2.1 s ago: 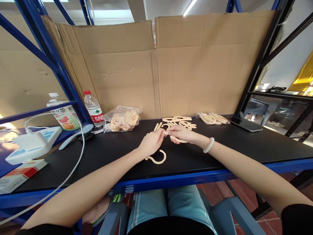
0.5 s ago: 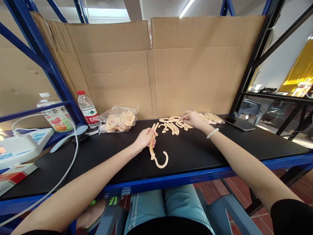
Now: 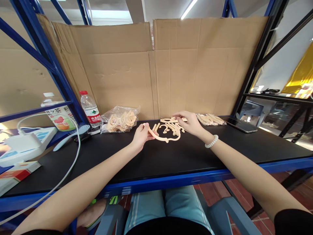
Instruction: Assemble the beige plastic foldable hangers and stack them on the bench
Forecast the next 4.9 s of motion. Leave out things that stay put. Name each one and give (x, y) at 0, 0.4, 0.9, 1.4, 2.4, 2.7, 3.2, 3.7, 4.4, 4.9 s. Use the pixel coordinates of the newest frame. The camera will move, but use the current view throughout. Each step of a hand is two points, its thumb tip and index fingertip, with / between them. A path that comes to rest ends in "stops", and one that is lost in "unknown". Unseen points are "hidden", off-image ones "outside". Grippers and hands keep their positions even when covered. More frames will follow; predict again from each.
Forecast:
beige plastic foldable hanger: (157, 137) (154, 132) (144, 134) (142, 131) (155, 134) (153, 126) stops
beige plastic hanger hook: (176, 137) (169, 133) hidden hidden (173, 119) (165, 131) stops
left hand: (148, 123)/(150, 128) (148, 123)/(147, 121) (166, 140)/(162, 138) (160, 139)/(160, 140) (156, 136)/(159, 132) (158, 137)/(160, 135) stops
right hand: (178, 120)/(172, 119) (166, 136)/(169, 137) (163, 139)/(167, 138) (161, 140)/(164, 141) (172, 123)/(170, 124) (166, 130)/(163, 130) (164, 133)/(162, 134) (164, 135)/(164, 137) (179, 125)/(177, 126) (175, 136)/(171, 134)

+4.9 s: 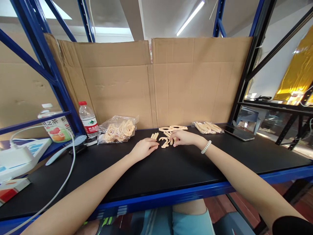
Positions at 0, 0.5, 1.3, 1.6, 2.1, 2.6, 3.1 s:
right hand: (174, 146)/(170, 144) (172, 144)/(172, 144) (163, 140)/(161, 139) (183, 137)/(180, 132) (186, 140)/(184, 139) (175, 146)/(172, 144) (176, 146)/(177, 144)

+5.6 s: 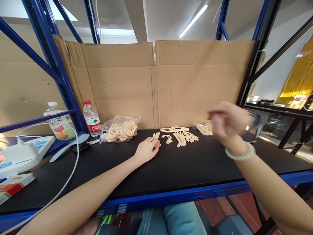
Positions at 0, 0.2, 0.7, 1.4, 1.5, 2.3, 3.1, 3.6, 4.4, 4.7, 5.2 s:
beige plastic foldable hanger: (168, 130) (168, 130) (166, 130) (168, 120) (170, 120) (166, 146) (158, 144) (164, 150) (160, 145) (160, 146) (158, 143)
left hand: (157, 146)/(160, 144) (157, 146)/(160, 144) (157, 145)/(160, 145) (156, 146)/(160, 145) (156, 142)/(159, 137) (163, 141)/(161, 141) (150, 135)/(150, 135) (157, 140)/(158, 127) (164, 153)/(167, 152) (163, 153)/(169, 153) (161, 155)/(168, 154)

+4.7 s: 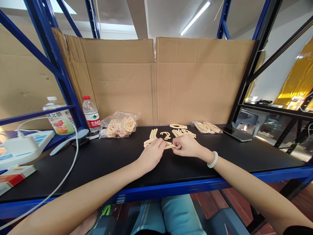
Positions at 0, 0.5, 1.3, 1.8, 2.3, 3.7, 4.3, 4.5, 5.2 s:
beige plastic foldable hanger: (157, 142) (156, 139) (154, 143) (154, 141) (154, 140) (156, 141) (167, 130) (167, 138) (161, 139)
beige plastic hanger arm: hidden hidden (173, 152) (177, 157) (183, 149) (179, 137) hidden hidden hidden
left hand: (160, 149)/(166, 149) (159, 151)/(166, 150) (169, 155)/(166, 156) (168, 154)/(167, 156) (169, 153)/(166, 155) (165, 152)/(166, 153) (159, 138)/(162, 130) (163, 139)/(159, 129) (156, 132)/(158, 137)
right hand: (175, 148)/(180, 149) (173, 151)/(178, 152) (173, 154)/(176, 158) (174, 155)/(178, 159) (176, 148)/(184, 149) (179, 135)/(176, 137) (177, 131)/(176, 133) (178, 132)/(177, 136) (177, 137)/(179, 140)

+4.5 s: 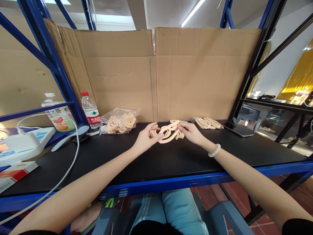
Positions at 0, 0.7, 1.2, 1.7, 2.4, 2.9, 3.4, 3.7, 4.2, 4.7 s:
beige plastic foldable hanger: (167, 134) (161, 135) (159, 134) (160, 136) (153, 134) (154, 135) (160, 135) (162, 137) (162, 143) (158, 142)
beige plastic hanger arm: hidden hidden hidden hidden (145, 126) (146, 126) (159, 129) (158, 127) (165, 130) (178, 141)
left hand: (163, 134)/(159, 124) (155, 127)/(157, 133) (158, 129)/(160, 132) (159, 128)/(159, 134) (150, 128)/(152, 133) (153, 129)/(154, 134) (167, 140)/(167, 131) (164, 136)/(161, 130) (165, 139)/(166, 131) (161, 138)/(167, 133)
right hand: (178, 127)/(177, 132) (177, 133)/(179, 135) (171, 137)/(172, 138) (174, 138)/(172, 144) (176, 133)/(174, 136) (173, 138)/(170, 139) (166, 138)/(166, 138) (169, 140)/(171, 141) (168, 132)/(167, 135) (169, 134)/(169, 137)

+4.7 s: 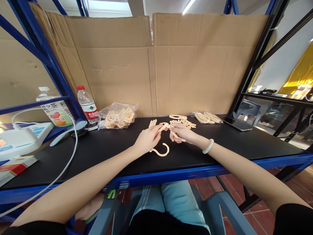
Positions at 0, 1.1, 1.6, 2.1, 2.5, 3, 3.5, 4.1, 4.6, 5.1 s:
beige plastic foldable hanger: (156, 137) (151, 142) (146, 143) (147, 142) (151, 140) (154, 135) (149, 130) stops
beige plastic hanger arm: (176, 135) (170, 136) (189, 115) (186, 122) hidden hidden hidden hidden hidden hidden
left hand: (160, 133)/(165, 127) (159, 132)/(159, 136) (154, 126)/(157, 132) (153, 125)/(154, 131) (152, 121)/(150, 126) (148, 121)/(146, 120) (163, 137)/(162, 138) (160, 139)/(159, 144) (152, 126)/(154, 126) (146, 130)/(152, 130)
right hand: (167, 129)/(167, 131) (164, 132)/(166, 137) (187, 116)/(184, 116) (191, 122)/(182, 124) (160, 146)/(155, 142) (162, 141)/(167, 141) (163, 138)/(169, 138) (161, 143)/(166, 142) (172, 124)/(173, 129) (172, 125)/(171, 126)

